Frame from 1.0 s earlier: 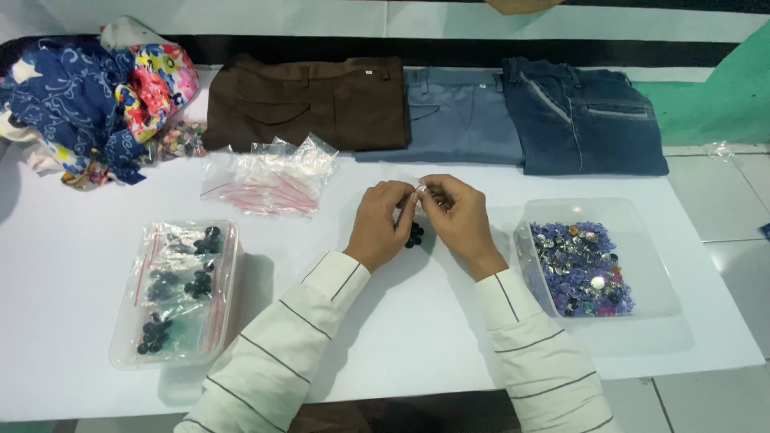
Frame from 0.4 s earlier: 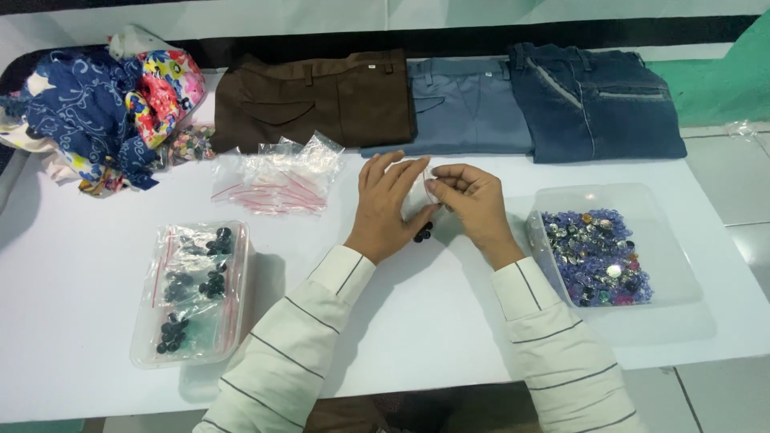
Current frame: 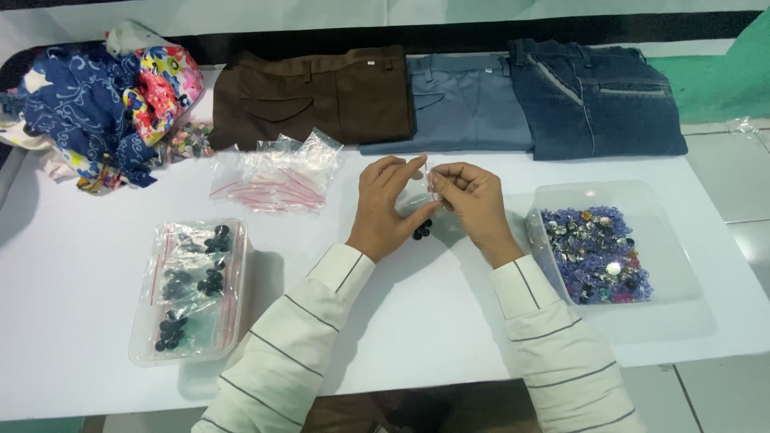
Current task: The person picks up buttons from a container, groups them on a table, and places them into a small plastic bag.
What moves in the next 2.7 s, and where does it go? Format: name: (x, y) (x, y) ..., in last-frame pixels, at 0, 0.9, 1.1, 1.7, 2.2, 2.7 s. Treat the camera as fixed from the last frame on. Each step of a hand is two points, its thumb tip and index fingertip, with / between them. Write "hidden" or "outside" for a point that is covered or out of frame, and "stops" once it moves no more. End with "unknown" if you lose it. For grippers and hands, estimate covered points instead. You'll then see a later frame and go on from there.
left hand: (437, 204)/(425, 159) (423, 199)/(413, 161) (422, 194)/(411, 160) (423, 197)/(415, 161) (420, 204)/(419, 175) (420, 203)/(421, 174)
right hand: (428, 174)/(431, 172) (417, 192)/(423, 186) (419, 187)/(422, 183) (418, 185)/(414, 169) (412, 195)/(408, 193) (417, 198)/(411, 184)

